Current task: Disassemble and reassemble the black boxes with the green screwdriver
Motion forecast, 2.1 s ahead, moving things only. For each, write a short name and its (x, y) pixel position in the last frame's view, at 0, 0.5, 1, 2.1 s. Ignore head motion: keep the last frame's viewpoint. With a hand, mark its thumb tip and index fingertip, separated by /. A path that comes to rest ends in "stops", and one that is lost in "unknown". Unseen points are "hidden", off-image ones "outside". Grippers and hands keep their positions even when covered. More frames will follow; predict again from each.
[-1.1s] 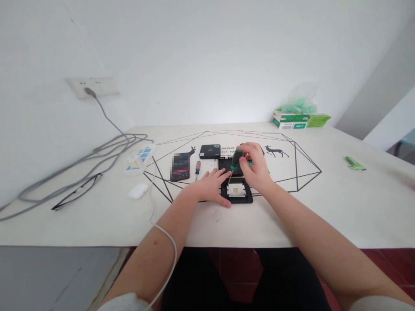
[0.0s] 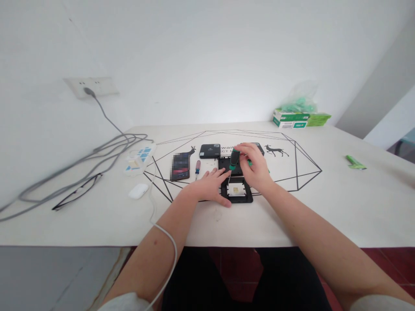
green and black screwdriver: (233, 162) (237, 161) (243, 156) (244, 157)
left hand: (232, 209)/(232, 171) (232, 209)/(231, 171) (232, 184)/(229, 173) (226, 171)/(224, 164)
right hand: (244, 156)/(234, 150) (233, 161)/(239, 150) (242, 153)/(251, 143) (242, 153)/(250, 143)

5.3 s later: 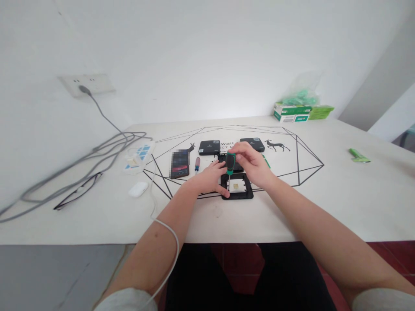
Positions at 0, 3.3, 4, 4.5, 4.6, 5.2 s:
green and black screwdriver: (230, 168) (234, 166) (232, 167) (236, 160) (239, 156) (244, 154)
right hand: (237, 154)/(230, 153) (228, 166)/(238, 154) (237, 159)/(232, 152) (233, 157)/(239, 144) (236, 154)/(244, 141) (240, 150)/(248, 138)

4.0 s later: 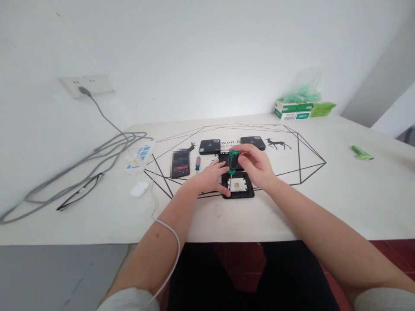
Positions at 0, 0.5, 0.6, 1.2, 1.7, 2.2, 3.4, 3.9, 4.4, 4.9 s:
green and black screwdriver: (232, 166) (237, 159) (239, 155) (244, 153) (245, 153) (245, 154) (246, 158) (246, 161) (243, 159) (247, 160)
right hand: (237, 158)/(232, 151) (234, 156)/(239, 143) (236, 153)/(244, 140) (240, 149)/(249, 137) (239, 150)/(243, 140) (239, 152)/(242, 141) (249, 141)/(243, 146) (243, 152)/(245, 147) (253, 146)/(242, 149) (246, 151)/(242, 146)

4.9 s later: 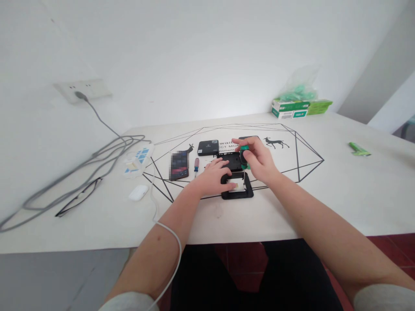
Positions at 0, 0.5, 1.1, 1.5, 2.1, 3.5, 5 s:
green and black screwdriver: (244, 161) (241, 159) (243, 160) (242, 160) (242, 161) (243, 160) (272, 148)
left hand: (237, 188)/(231, 180) (237, 188)/(231, 179) (237, 188)/(231, 179) (238, 195)/(238, 169) (238, 197)/(238, 169) (237, 195)/(237, 169) (208, 164)/(211, 165)
right hand: (244, 151)/(239, 147) (247, 149)/(240, 147) (249, 151)/(242, 148) (248, 147)/(241, 149) (248, 149)/(238, 147) (241, 152)/(237, 147) (265, 144)/(264, 141)

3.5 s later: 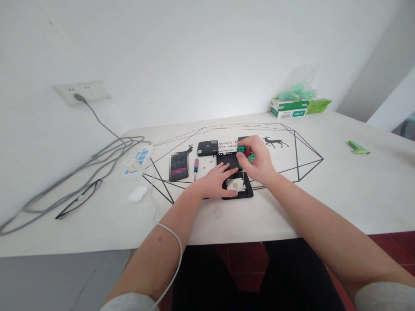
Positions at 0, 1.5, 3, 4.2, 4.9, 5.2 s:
green and black screwdriver: (242, 160) (271, 147) (274, 154) stops
silver metal plate with yellow pad: (236, 185) (236, 185) (239, 180) (260, 181) stops
left hand: (237, 195)/(237, 169) (208, 165)/(210, 165) (220, 166)/(222, 167) (223, 169)/(223, 170) (230, 187)/(225, 181) (231, 188)/(225, 183)
right hand: (240, 152)/(236, 147) (264, 143)/(263, 141) (247, 187)/(243, 183) (257, 169)/(254, 170) (258, 176)/(260, 171) (263, 190)/(257, 178)

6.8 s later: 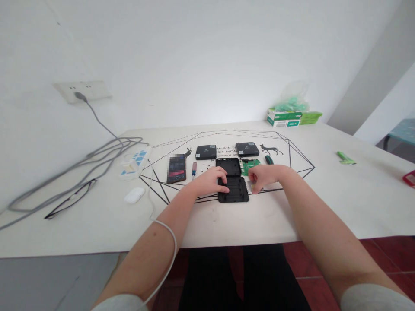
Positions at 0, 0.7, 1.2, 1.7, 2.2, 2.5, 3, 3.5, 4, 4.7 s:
right hand: (255, 195)/(254, 182) (258, 194)/(254, 182) (256, 189)/(252, 180) (255, 187)/(251, 179) (256, 187)/(250, 179) (255, 187)/(250, 180) (258, 177)/(255, 177) (255, 177)/(253, 178) (256, 193)/(249, 178) (256, 189)/(249, 180)

